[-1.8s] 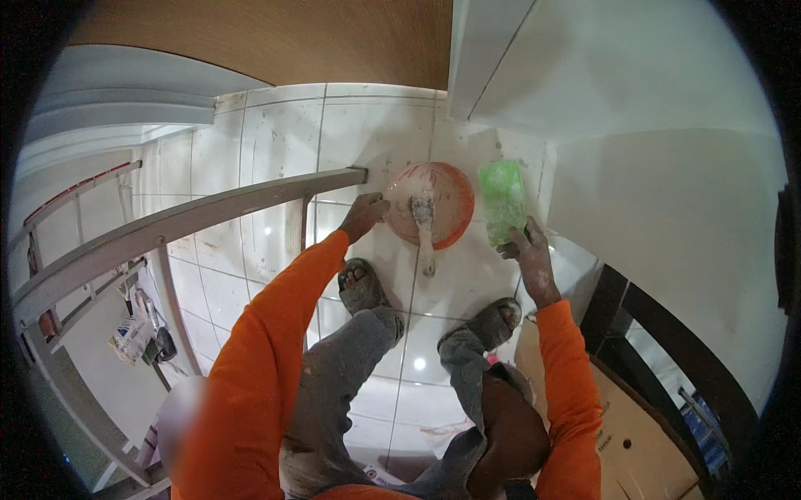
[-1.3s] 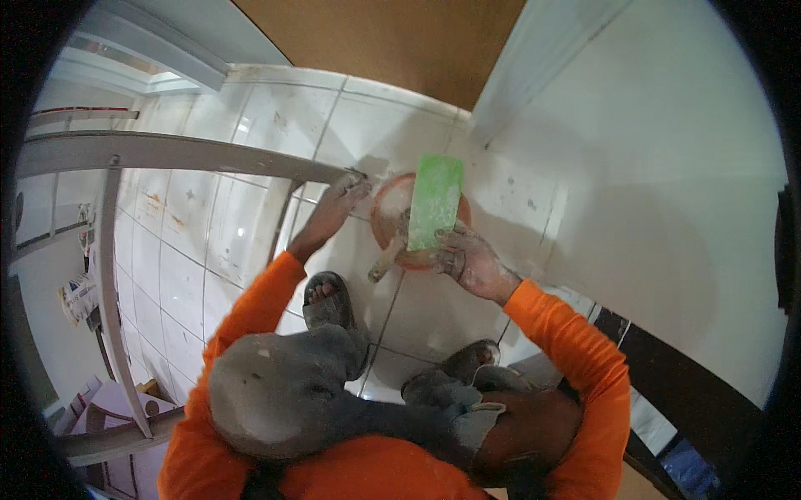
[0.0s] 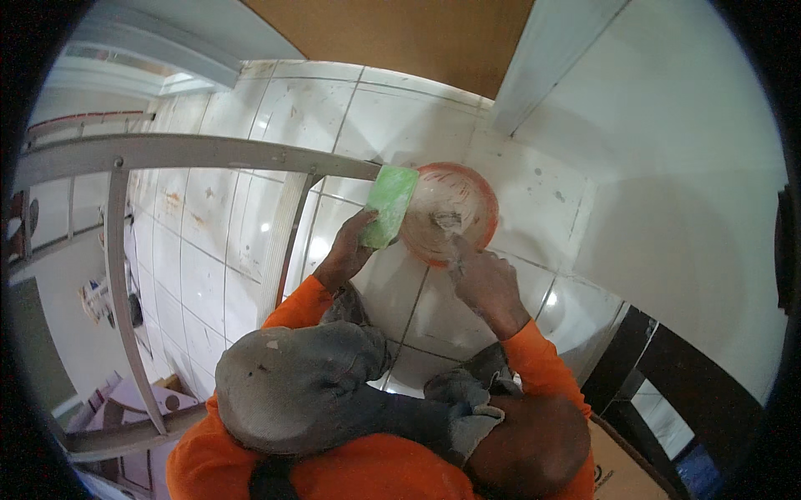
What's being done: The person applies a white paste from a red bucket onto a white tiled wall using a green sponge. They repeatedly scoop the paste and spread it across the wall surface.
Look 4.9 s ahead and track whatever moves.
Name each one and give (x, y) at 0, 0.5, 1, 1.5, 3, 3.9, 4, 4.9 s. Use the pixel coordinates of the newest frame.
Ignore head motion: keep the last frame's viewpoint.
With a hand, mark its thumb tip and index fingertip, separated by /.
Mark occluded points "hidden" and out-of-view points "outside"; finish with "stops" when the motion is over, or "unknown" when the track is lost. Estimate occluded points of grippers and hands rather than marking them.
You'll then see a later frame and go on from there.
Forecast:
green rectangular spreader: (389, 206) (407, 208) (402, 210) (404, 216) (437, 263) (434, 254) (435, 254) (428, 244)
paste-covered putty knife: (454, 240) (503, 219) (483, 221) (494, 231) (517, 262) (515, 249) (508, 250) (493, 267)
left hand: (372, 213)/(386, 209) (400, 230)/(402, 215) (387, 237)/(391, 223) (383, 225)/(392, 218) (419, 268)/(437, 245) (413, 260)/(428, 237) (416, 261)/(431, 237) (409, 252)/(425, 225)
right hand: (456, 270)/(459, 247) (507, 234)/(518, 229) (490, 223)/(502, 227) (522, 236)/(515, 250) (524, 290)/(530, 267) (543, 267)/(520, 258) (537, 267)/(514, 260) (495, 287)/(499, 264)

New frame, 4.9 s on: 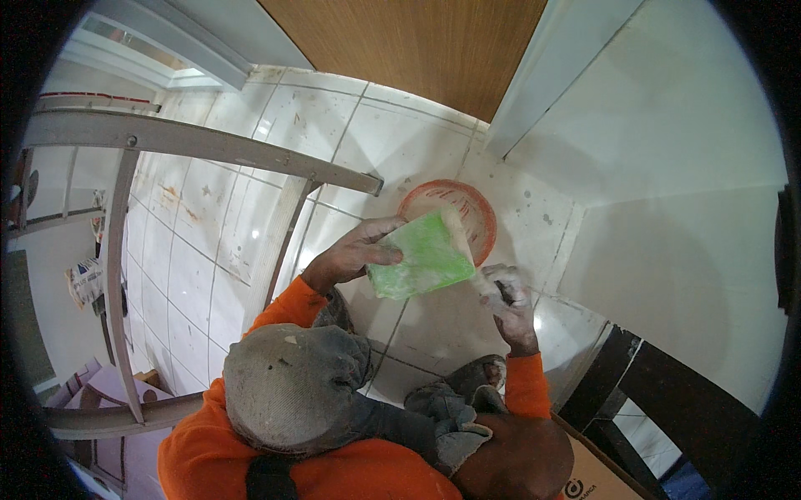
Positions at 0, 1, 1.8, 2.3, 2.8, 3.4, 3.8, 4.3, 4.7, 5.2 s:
red plastic bucket of paste: (448, 225) (448, 225) (405, 249) (398, 249) stops
green rectangular spreader: (421, 254) (518, 252) (532, 206) (510, 183) (528, 166) (515, 190) (522, 181) (521, 198) (511, 186) (529, 185)
paste-covered putty knife: (481, 282) (399, 276) stops
left hand: (401, 260)/(418, 236) (455, 246)/(450, 212) (366, 227)/(360, 205) (333, 299)/(329, 272) (330, 315)/(324, 292) (330, 310)/(324, 290) stops
right hand: (482, 301)/(487, 279) (519, 269)/(520, 251) (531, 215)/(531, 206) (522, 180)/(511, 179) (524, 173)/(527, 169) (525, 192)/(519, 189) (534, 182)/(526, 177) (532, 200)/(525, 196) (519, 189)/(514, 186) (540, 192)/(532, 186)

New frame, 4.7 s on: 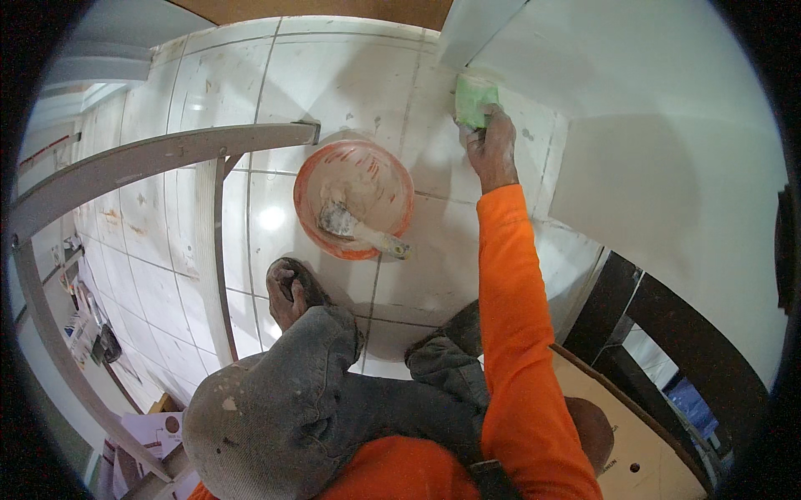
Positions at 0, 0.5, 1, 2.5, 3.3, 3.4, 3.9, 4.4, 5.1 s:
green rectangular spreader: (476, 100) (500, 98) (502, 102) (493, 107) (490, 108) (481, 101) (506, 127) (483, 106) (478, 95)
right hand: (487, 103)/(480, 100) (515, 104)/(504, 99) (508, 100)/(496, 96) (515, 101)/(498, 100) (512, 105)/(500, 100) (497, 98)/(490, 94) (517, 126)/(511, 117) (487, 104)/(489, 90) (489, 84)/(493, 81)

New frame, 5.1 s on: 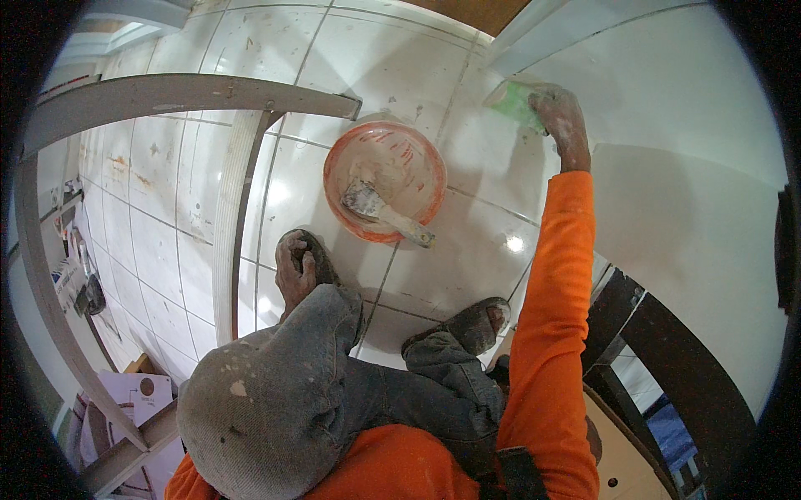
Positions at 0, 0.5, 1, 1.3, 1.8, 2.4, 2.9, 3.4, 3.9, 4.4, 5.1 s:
green rectangular spreader: (517, 104) (519, 100) (515, 100) (514, 99) (532, 103) (536, 150) (481, 109) (480, 96) (521, 140) (536, 111) (542, 98)
right hand: (530, 96)/(533, 93) (535, 92)/(537, 89) (523, 94)/(526, 84) (522, 89)/(525, 84) (547, 92)/(550, 90) (552, 154)/(546, 142) (486, 109)/(491, 106) (485, 97)/(491, 93) (527, 146)/(520, 123) (527, 134)/(538, 103) (543, 114)/(533, 90)

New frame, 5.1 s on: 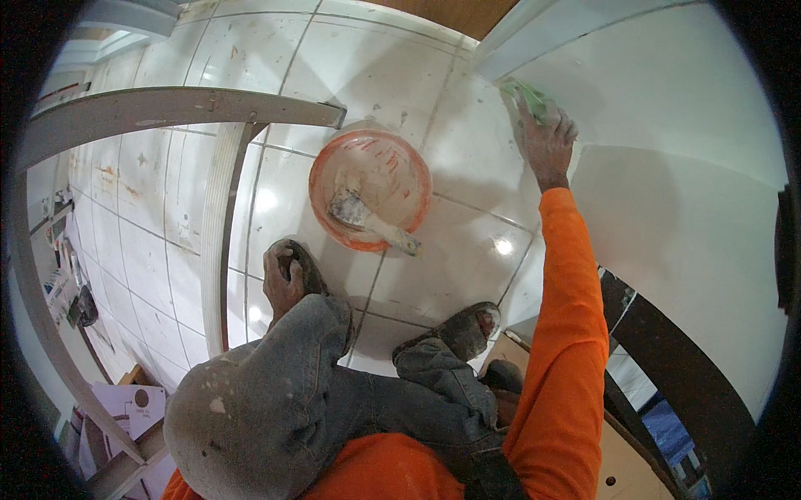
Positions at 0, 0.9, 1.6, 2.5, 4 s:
green rectangular spreader: (529, 101) (543, 110) (545, 91) (548, 145) (531, 106)
right hand: (530, 118)/(520, 94) (534, 129)/(537, 100) (544, 119)/(541, 88) (548, 140)/(553, 129) (538, 105)/(530, 89)

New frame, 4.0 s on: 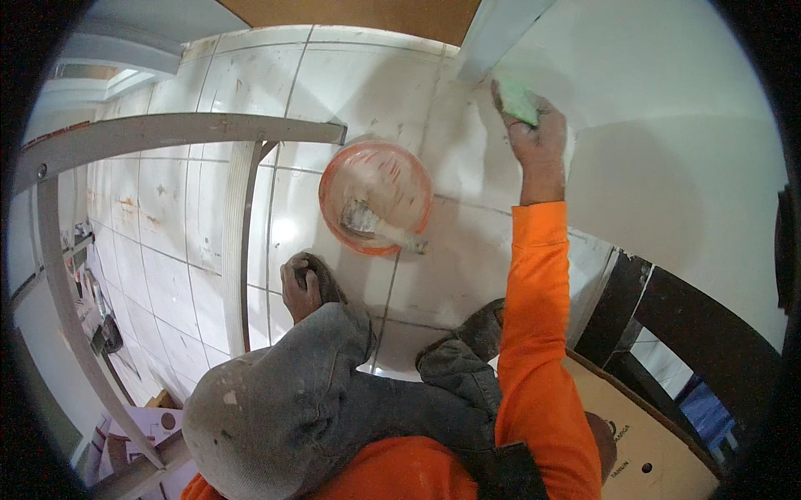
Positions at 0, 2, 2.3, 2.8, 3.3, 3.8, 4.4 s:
green rectangular spreader: (518, 99) (494, 141) (495, 137) (498, 101) (505, 91) (515, 86) (494, 141)
right hand: (524, 96)/(515, 83) (507, 145)/(495, 126) (511, 137)/(498, 119) (507, 121)/(491, 98) (521, 110)/(502, 89) (521, 105)/(509, 85) (520, 133)/(497, 120)

